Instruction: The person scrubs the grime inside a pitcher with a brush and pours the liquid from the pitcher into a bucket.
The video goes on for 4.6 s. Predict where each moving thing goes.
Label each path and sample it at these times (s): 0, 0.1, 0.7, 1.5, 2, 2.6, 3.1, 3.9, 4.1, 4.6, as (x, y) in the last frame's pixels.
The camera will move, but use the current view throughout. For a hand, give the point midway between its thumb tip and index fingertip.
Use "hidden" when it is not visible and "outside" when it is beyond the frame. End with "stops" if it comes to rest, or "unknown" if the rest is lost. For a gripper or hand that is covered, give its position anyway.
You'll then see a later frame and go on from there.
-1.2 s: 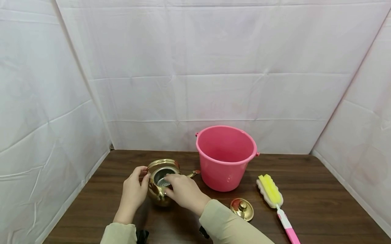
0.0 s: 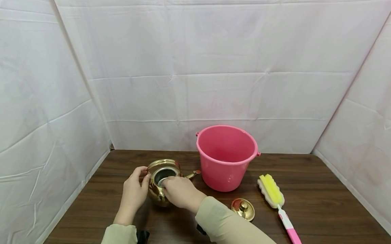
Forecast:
right hand: (166, 187) (166, 186) (166, 184) (168, 181) (167, 181) (166, 179) (167, 178) (168, 178) (169, 179) (171, 181)

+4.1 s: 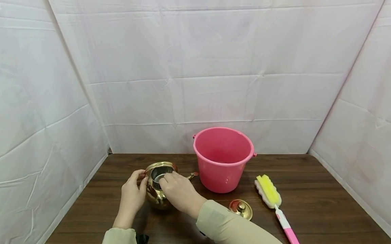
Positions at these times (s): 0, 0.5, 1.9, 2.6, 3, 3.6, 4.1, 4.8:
round metal tea strainer: (162, 177) (163, 177) (164, 180) (165, 182) (166, 182) (168, 185) (168, 186) (172, 187)
right hand: (167, 181) (168, 183) (169, 186) (171, 188) (172, 189) (173, 192) (174, 192) (177, 193)

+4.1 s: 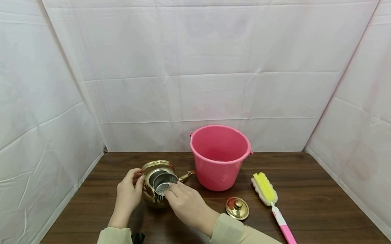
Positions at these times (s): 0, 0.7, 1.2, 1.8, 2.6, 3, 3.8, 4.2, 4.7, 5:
round metal tea strainer: (165, 184) (168, 186) (172, 186) (174, 187) (177, 188) (180, 190) (184, 190) (187, 191) (190, 190) (192, 190)
right hand: (170, 191) (173, 192) (177, 193) (178, 194) (181, 196) (183, 196) (187, 198) (189, 197) (192, 197) (194, 197)

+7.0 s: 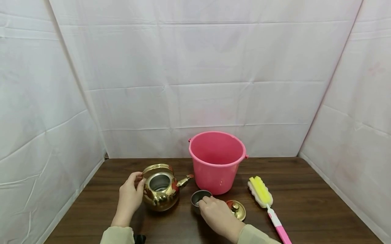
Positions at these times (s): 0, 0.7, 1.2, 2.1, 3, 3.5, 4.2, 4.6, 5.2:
right hand: (203, 204) (204, 206) (204, 208) (201, 209) (206, 202) (214, 199) (224, 197) (228, 197) (237, 199)

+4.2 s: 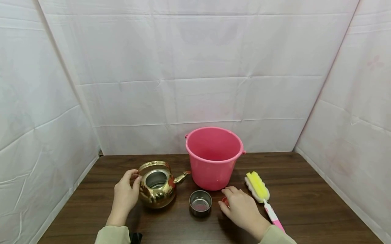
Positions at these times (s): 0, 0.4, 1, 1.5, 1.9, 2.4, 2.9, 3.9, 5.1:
yellow sponge brush with pink handle: (266, 203) (266, 203) (266, 203) (266, 203) (266, 203) (266, 203) (266, 202) (269, 193) (273, 181)
right hand: (221, 194) (226, 193) (235, 196) (244, 197) (251, 200) (262, 209) (266, 214) (273, 205) (275, 194)

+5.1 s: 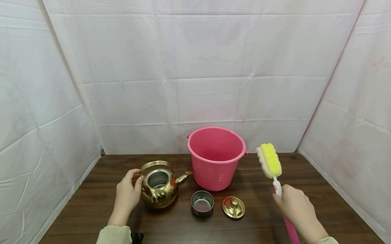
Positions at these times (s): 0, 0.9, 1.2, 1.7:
yellow sponge brush with pink handle: (276, 182) (270, 182) (263, 181) hidden
right hand: (277, 195) (269, 191) (262, 192) unknown

